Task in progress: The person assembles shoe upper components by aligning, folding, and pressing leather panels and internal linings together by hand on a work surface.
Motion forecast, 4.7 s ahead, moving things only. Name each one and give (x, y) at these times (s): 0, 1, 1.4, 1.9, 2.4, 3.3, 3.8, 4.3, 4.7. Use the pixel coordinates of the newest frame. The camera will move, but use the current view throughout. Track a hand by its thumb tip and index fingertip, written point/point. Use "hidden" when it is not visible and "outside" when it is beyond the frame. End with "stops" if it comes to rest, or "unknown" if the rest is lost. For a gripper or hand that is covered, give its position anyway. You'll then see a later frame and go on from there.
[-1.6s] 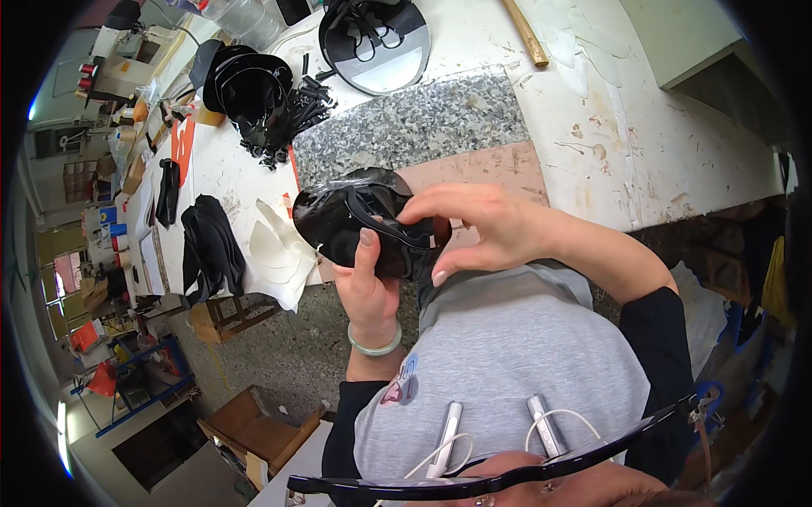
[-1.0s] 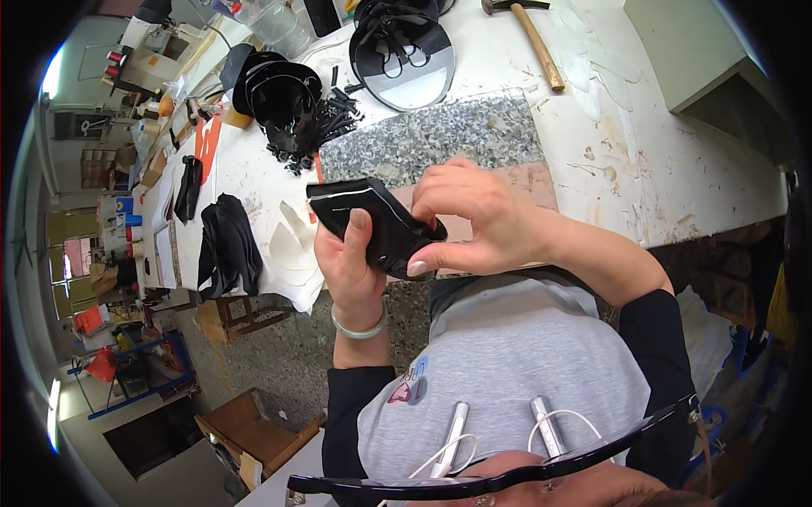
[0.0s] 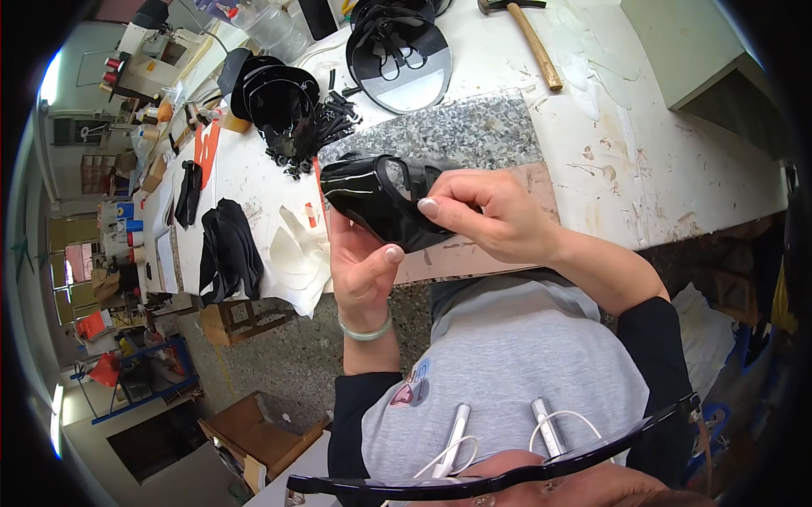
black patent leather shoe upper with lining: (387, 200) (455, 192) (459, 199) (452, 204) (452, 207) (443, 211) (433, 207) (422, 222) (415, 228)
left hand: (402, 254)/(362, 174) (460, 247)/(451, 250) (459, 277)/(459, 258) (453, 287)/(461, 276) (453, 291)/(436, 281) (444, 297)/(424, 286) (446, 299)/(430, 291) (428, 301)/(409, 299) (417, 307)/(411, 298)
right hand: (428, 215)/(438, 221) (496, 276)/(497, 259) (512, 282)/(515, 265) (502, 287)/(512, 263) (489, 285)/(491, 270) (480, 280)/(478, 266) (460, 281)/(480, 264) (459, 279)/(468, 264) (440, 280)/(451, 264)

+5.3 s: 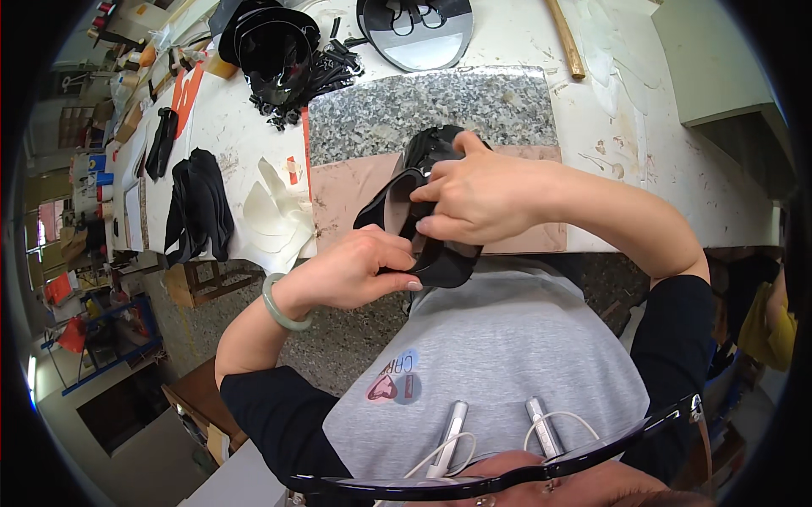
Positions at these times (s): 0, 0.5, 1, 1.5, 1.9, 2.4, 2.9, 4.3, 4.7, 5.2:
black patent leather shoe upper with lining: (421, 209) (444, 238) (448, 234) (448, 236) (480, 243) (480, 199) (452, 187) (424, 219) (434, 217) (462, 220)
left hand: (416, 289)/(401, 281) (396, 284)/(390, 271) (408, 267)/(401, 260) (423, 261)/(418, 254) (435, 261)/(422, 251) (416, 169)/(430, 189) (386, 176)/(398, 190) (399, 203)/(415, 166) (405, 189)/(417, 160) (415, 210)/(416, 187)
right hand: (438, 239)/(455, 232) (448, 230)/(439, 227) (458, 221)/(441, 217) (446, 239)/(450, 230) (464, 241)/(474, 230) (499, 134)/(492, 132) (443, 155)/(425, 131) (461, 209)/(454, 192) (450, 183)/(456, 167) (455, 170)/(447, 154)

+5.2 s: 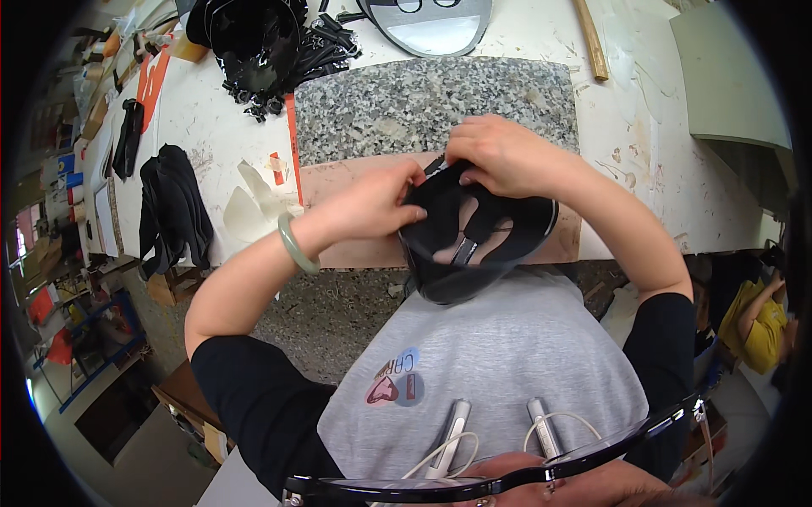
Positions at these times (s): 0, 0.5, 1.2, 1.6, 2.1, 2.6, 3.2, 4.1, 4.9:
black patent leather shoe upper with lining: (475, 228) (463, 225) (475, 214) (473, 215) (475, 217) (477, 216) (481, 213) hidden (472, 206)
left hand: (423, 216)/(422, 188) (430, 235)/(457, 167) (423, 218)/(436, 161) (420, 227)/(457, 182) (472, 179)/(494, 128) (458, 189)/(495, 131) (451, 174)/(485, 196) outside (440, 464)/(475, 399)
right hand: (468, 172)/(460, 154) (506, 219)/(499, 201) (476, 170)/(492, 155) (480, 171)/(492, 156) (518, 169)/(510, 150) (513, 207)/(520, 171) (523, 177)/(548, 142) unknown

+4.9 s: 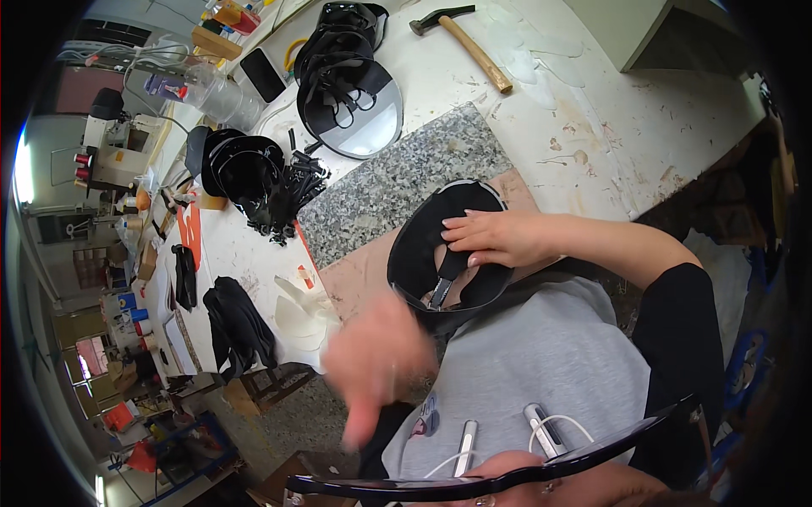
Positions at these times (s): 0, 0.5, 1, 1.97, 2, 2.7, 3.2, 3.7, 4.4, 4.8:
black patent leather shoe upper with lining: (447, 253) (459, 260) (462, 261) (462, 265) (463, 263) (450, 246) (458, 242) (453, 213) (460, 194) (439, 175)
left hand: (369, 418)/(386, 369) (424, 246)/(402, 226) (419, 249)/(401, 229) (443, 228)/(447, 201) (444, 226)/(448, 200) (410, 205)/(394, 162) (417, 195)/(428, 173) (399, 175)/(402, 164) (407, 157)/(416, 151) (404, 183)/(418, 186)
right hand: (471, 269)/(447, 242) (483, 277)/(444, 251) (483, 259)/(452, 218) (468, 214)/(465, 199) (466, 209)/(464, 193) (460, 182)/(456, 157) (454, 187)/(442, 169) (455, 142)/(454, 147) (469, 126)/(466, 139) (462, 136)/(456, 102)

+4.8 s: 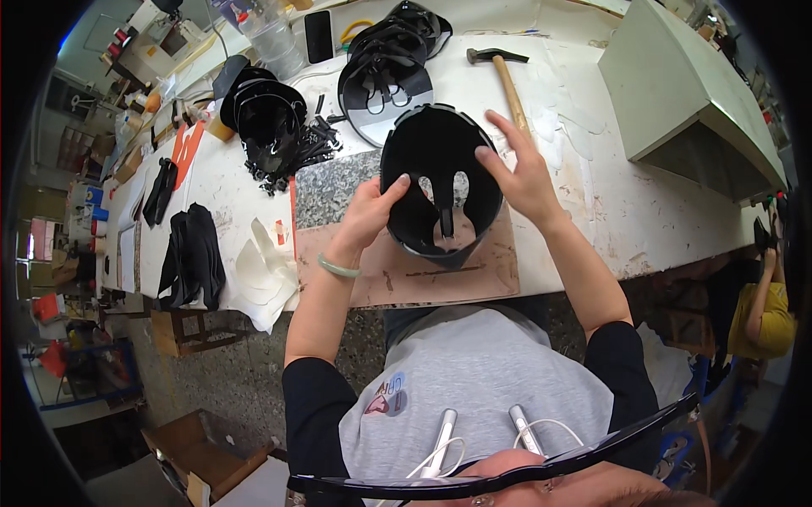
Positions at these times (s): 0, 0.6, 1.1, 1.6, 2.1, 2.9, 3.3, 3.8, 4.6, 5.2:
black patent leather shoe upper with lining: (441, 185) (438, 197) (433, 233) (431, 243) (446, 220) (395, 109) (389, 182) (361, 202) (390, 203) (409, 205)
left hand: (407, 181)/(417, 189) (434, 264)/(438, 235) (426, 277)/(421, 263) (437, 286)/(429, 273) (429, 292)/(435, 273) (369, 160)/(387, 142) (388, 219)/(396, 187) (404, 244)/(405, 218) (392, 232)/(389, 209) (387, 221)/(389, 209)
right hand: (476, 158)/(481, 129) (483, 255)/(468, 217) (479, 280)/(485, 263) (486, 290)/(491, 277) (474, 278)/(466, 260) (460, 139)/(454, 128) (436, 217)/(437, 203) (438, 242)/(441, 226) (447, 249)/(454, 244) (451, 268)/(459, 257)

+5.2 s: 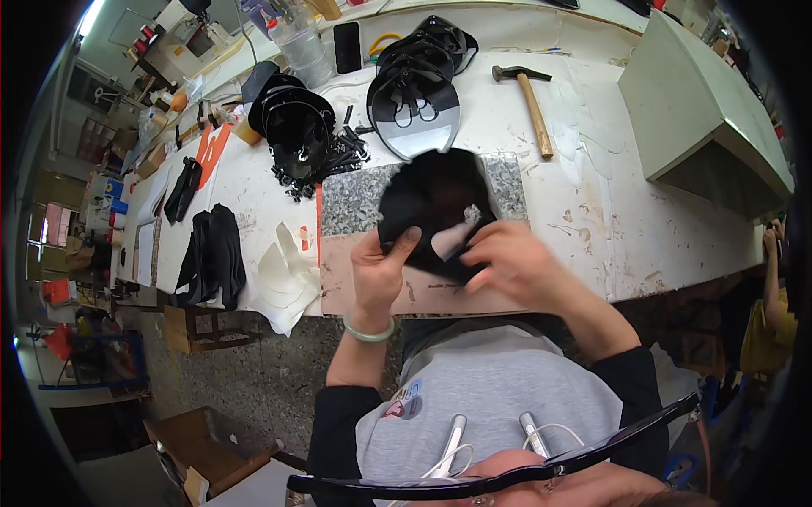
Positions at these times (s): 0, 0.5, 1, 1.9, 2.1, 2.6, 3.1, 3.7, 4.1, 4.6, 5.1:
black patent leather shoe upper with lining: (438, 215) (454, 225) (453, 223) (453, 223) (453, 223) (452, 223) (464, 223) (425, 256) (400, 209) (486, 231) (474, 244)
left hand: (415, 230)/(419, 218) (453, 291)/(467, 261) outside/(331, 491) outside outside (426, 170)/(418, 119) (428, 169)/(434, 152) (432, 208)/(422, 181) (447, 175)/(423, 141) (444, 148)/(444, 149) (434, 185)/(433, 177)
right hand: (476, 279)/(484, 268) (487, 315)/(476, 266) (494, 303)/(485, 259) (488, 299)/(483, 260) (482, 270)/(483, 248) (471, 253)/(475, 214) (466, 188)/(468, 169) (451, 178)/(448, 166) (475, 160)/(470, 147) (467, 156)/(460, 148) (470, 179)/(461, 166)

